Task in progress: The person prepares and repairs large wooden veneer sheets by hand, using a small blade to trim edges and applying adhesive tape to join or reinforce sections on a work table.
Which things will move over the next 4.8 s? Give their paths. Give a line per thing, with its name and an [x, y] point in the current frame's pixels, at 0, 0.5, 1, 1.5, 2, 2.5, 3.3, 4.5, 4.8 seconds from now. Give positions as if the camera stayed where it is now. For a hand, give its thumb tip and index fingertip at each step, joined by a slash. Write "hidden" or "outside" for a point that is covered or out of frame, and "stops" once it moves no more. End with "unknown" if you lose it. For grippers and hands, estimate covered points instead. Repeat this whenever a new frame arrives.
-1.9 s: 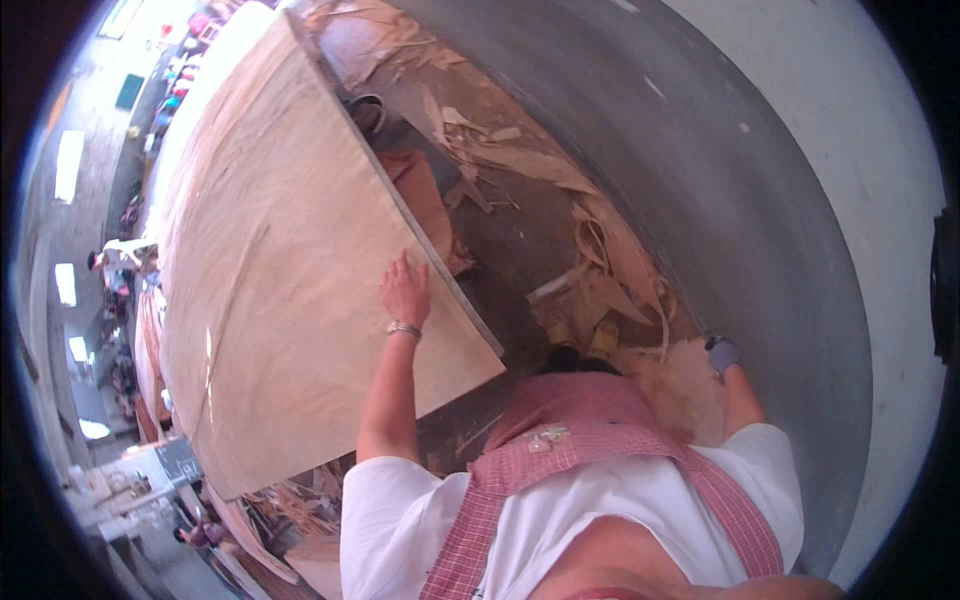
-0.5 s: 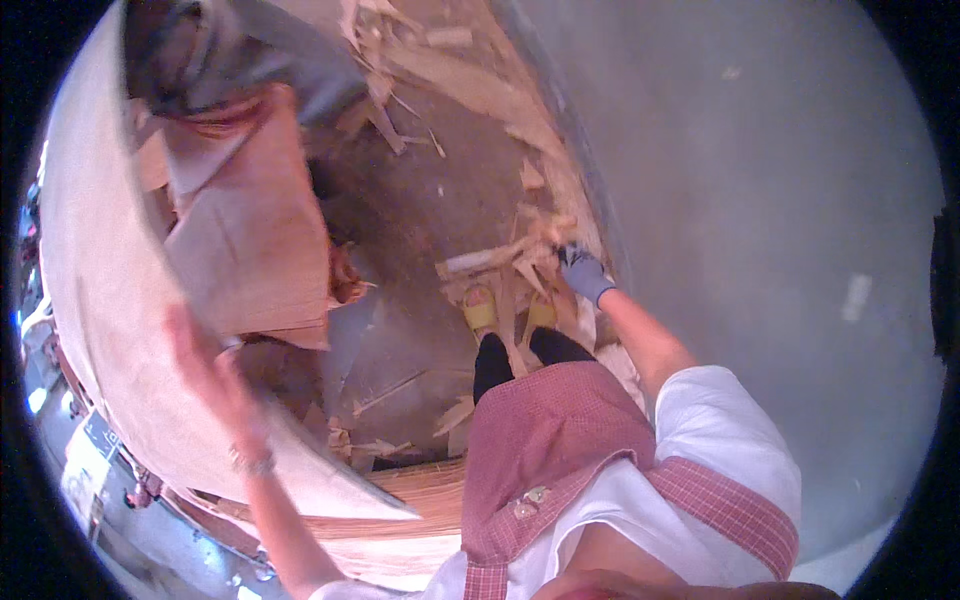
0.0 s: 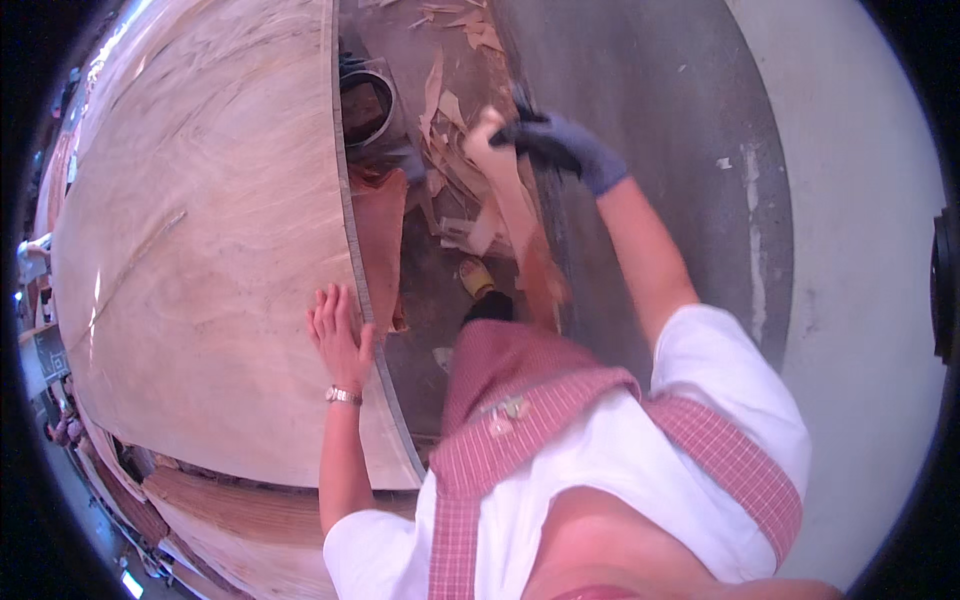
ragged veneer scrap: [513, 202] [412, 1] [303, 22] [266, 13] [307, 11] [296, 30] [312, 17] [299, 22] [311, 24]
small blade knife: [522, 108] outside outside outside outside [297, 23] outside [320, 15] outside
left hand: [376, 319]/[346, 285] outside [210, 58]/[233, 48] [184, 39]/[151, 60] [291, 15]/[266, 11] [284, 36]/[263, 33] [304, 20]/[262, 29] [243, 20]/[220, 37] [220, 31]/[221, 27]
right hand: [506, 136]/[503, 144] outside outside outside outside [318, 20]/[315, 16] outside [331, 16]/[322, 17] [338, 5]/[329, 4]

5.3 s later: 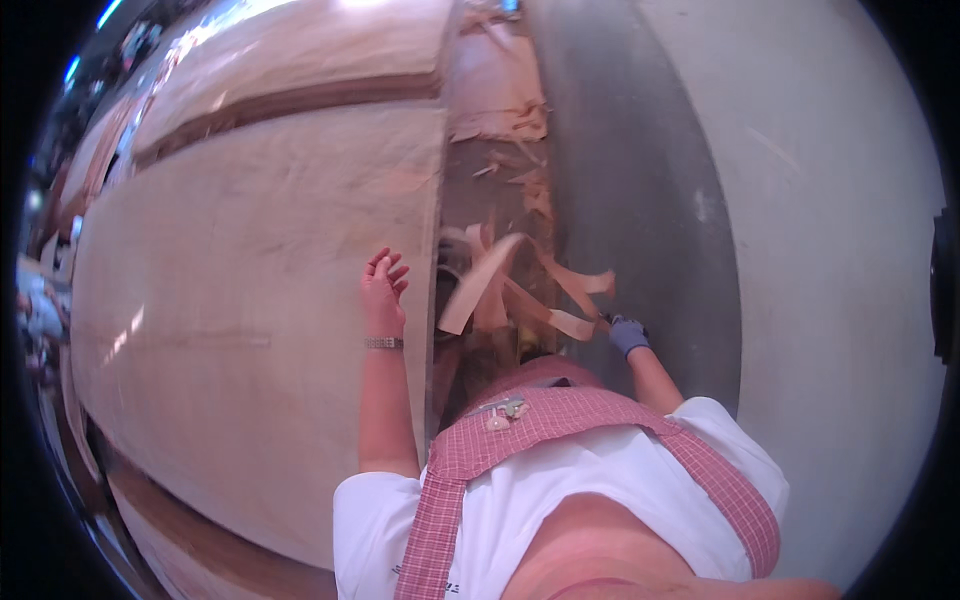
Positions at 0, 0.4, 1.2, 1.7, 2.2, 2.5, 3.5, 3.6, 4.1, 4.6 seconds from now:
small blade knife: [609, 319] [742, 316] [925, 342] [804, 292] [537, 215] [476, 214] hidden hidden [431, 145] [388, 165]
white tape strip: hidden [902, 179] [773, 308] [751, 235] [580, 269] [472, 252] hidden hidden [439, 180] [387, 199]
left hand: [384, 256]/[386, 247] [803, 198]/[810, 147] [888, 302]/[885, 192] [890, 234]/[870, 264] [526, 214]/[521, 219] [456, 291]/[458, 297] [466, 366]/[462, 378] [447, 305]/[444, 317] [430, 150]/[420, 154] [369, 222]/[361, 231]
right hand: [603, 326]/[606, 319] [735, 319]/[741, 317] unknown

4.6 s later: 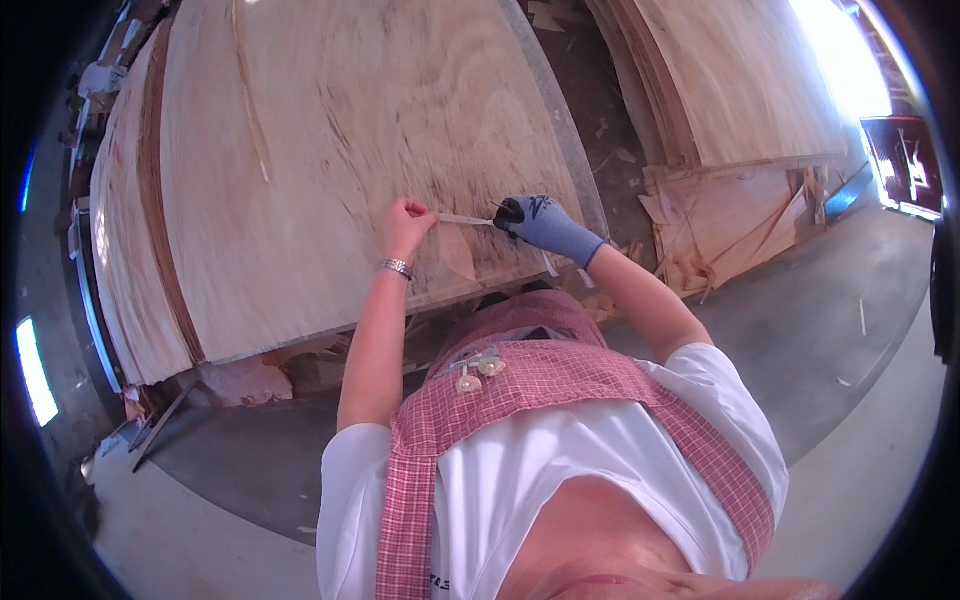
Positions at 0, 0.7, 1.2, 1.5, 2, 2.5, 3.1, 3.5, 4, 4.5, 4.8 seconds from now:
small blade knife: [506, 214] [498, 219] [503, 236] [507, 209] [568, 243] [591, 318] [531, 259] [576, 281] [690, 270] [683, 229] [674, 191]
white tape strip: [473, 220] [482, 213] [506, 264] [504, 299] hidden hidden [507, 234] [554, 254] [675, 244] [653, 245] [639, 166]
left hand: [435, 214]/[423, 209] [447, 230]/[444, 225] [465, 253]/[454, 240] [465, 255]/[461, 242] [456, 253]/[460, 238] [595, 193]/[606, 165] [592, 194]/[574, 147] [581, 206]/[575, 164] [681, 230]/[708, 218] [656, 195]/[639, 182] [663, 170]/[635, 163]
right hand: [501, 222]/[507, 218] [498, 226]/[499, 213] [505, 244]/[501, 232] [505, 218]/[501, 215] [566, 246]/[562, 236] [595, 313]/[595, 309] [513, 249]/[518, 244] [577, 271]/[567, 263] [682, 280]/[674, 262] [705, 212]/[722, 175] [674, 201]/[659, 179]

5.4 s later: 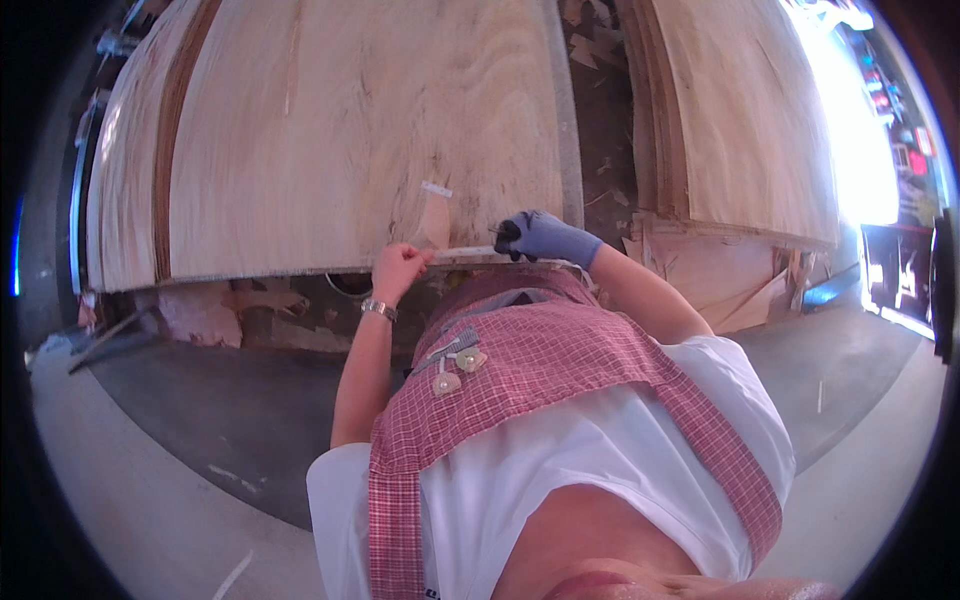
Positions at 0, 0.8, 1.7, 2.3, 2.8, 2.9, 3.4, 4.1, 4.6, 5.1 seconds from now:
large veneer sheet: [345, 97] [345, 97] [341, 102] [328, 84] [357, 64] [357, 64] [357, 64] [357, 64] [198, 113] [202, 88]
small blade knife: [507, 240] [523, 209] [517, 118] [532, 121] [659, 125] [629, 105] [343, 208] [227, 272] [201, 228] [204, 240]
small veneer patch: [435, 219] [435, 219] [414, 210] [419, 194] [437, 212] [437, 212] hidden hidden hidden hidden
white tape strip: [465, 252] [562, 271] [540, 198] [553, 200] [668, 183] [613, 141] [364, 211] [199, 289] [142, 302] [139, 248]
left hand: [430, 254]/[423, 265] [479, 268]/[463, 234] [410, 270]/[390, 267] [410, 199]/[413, 195] [412, 316]/[388, 301] [411, 295]/[394, 282] [314, 200]/[325, 194] [149, 303]/[148, 299] [110, 321]/[111, 318] [124, 231]/[126, 227]
right hand: [501, 250]/[508, 249] [498, 222]/[499, 215] [499, 138]/[513, 118] [512, 140]/[528, 124] [647, 137]/[620, 116] [611, 119]/[585, 94] [334, 220]/[335, 193] [223, 273]/[227, 271] [201, 239]/[197, 223] [203, 244]/[203, 231]

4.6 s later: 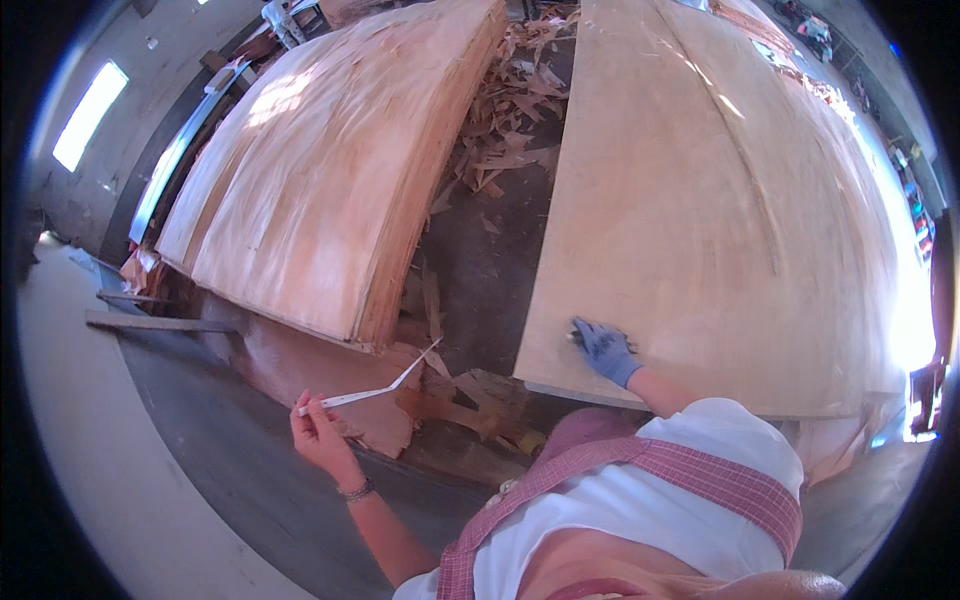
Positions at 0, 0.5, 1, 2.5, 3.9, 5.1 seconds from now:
large veneer sheet: [713, 210] [681, 173] [705, 183] stops
small blade knife: [588, 336] [584, 353] [503, 171] [535, 13] outside outside
white tape strip: [382, 390] [394, 285] [477, 161] [446, 3] outside outside
long thin bamboo stick: [746, 165] [746, 165] [746, 165] [746, 165] [746, 165] outside
left hand: [313, 401]/[308, 393] [394, 250]/[399, 248] [478, 147]/[485, 150] [497, 3]/[501, 6] outside outside
right hand: [578, 349]/[577, 325] [577, 357]/[578, 338] [496, 179]/[504, 158] [532, 13]/[534, 13] outside outside

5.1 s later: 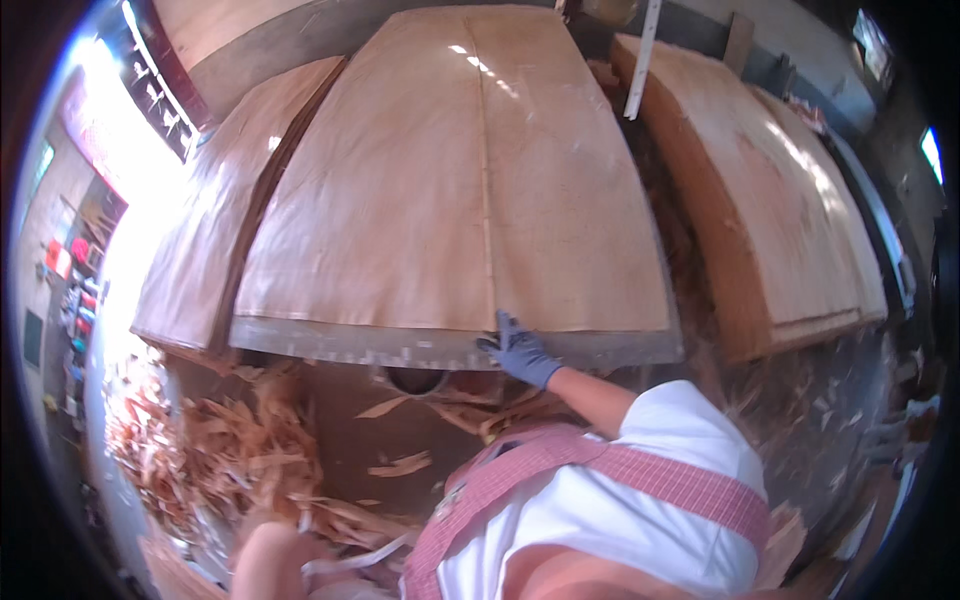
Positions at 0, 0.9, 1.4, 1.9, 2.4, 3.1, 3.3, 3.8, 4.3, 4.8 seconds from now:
large veneer sheet: [465, 172] [447, 166] [529, 153] [530, 155] [610, 183] [786, 198] [806, 202] [851, 224] [842, 214] [828, 224]
small blade knife: [495, 346] [494, 332] [493, 326] [514, 292] [656, 299] [847, 290] [869, 289] [885, 287] [874, 283] [862, 309]
white tape strip: [353, 562] [284, 348] [443, 275] [478, 282] hidden hidden hidden [798, 346] [797, 348] [797, 375]
long thin bamboo stick: [486, 195] [485, 242] [484, 285] hidden hidden hidden hidden hidden hidden hidden
left hand: outside/[130, 477] [298, 255]/[293, 251] [509, 207]/[503, 201] [578, 220]/[571, 212] [685, 299]/[688, 298] [757, 342]/[754, 349] [742, 299]/[740, 301] [788, 266]/[786, 269] [786, 274]/[783, 277] [783, 301]/[777, 305]
right hand: [486, 342]/[502, 312] [501, 363]/[510, 358] [488, 317]/[489, 314] [510, 287]/[523, 269] [654, 277]/[648, 285] [847, 260]/[841, 263] [869, 263]/[864, 266] [885, 275]/[881, 274] [875, 276]/[872, 276] [861, 300]/[860, 299]

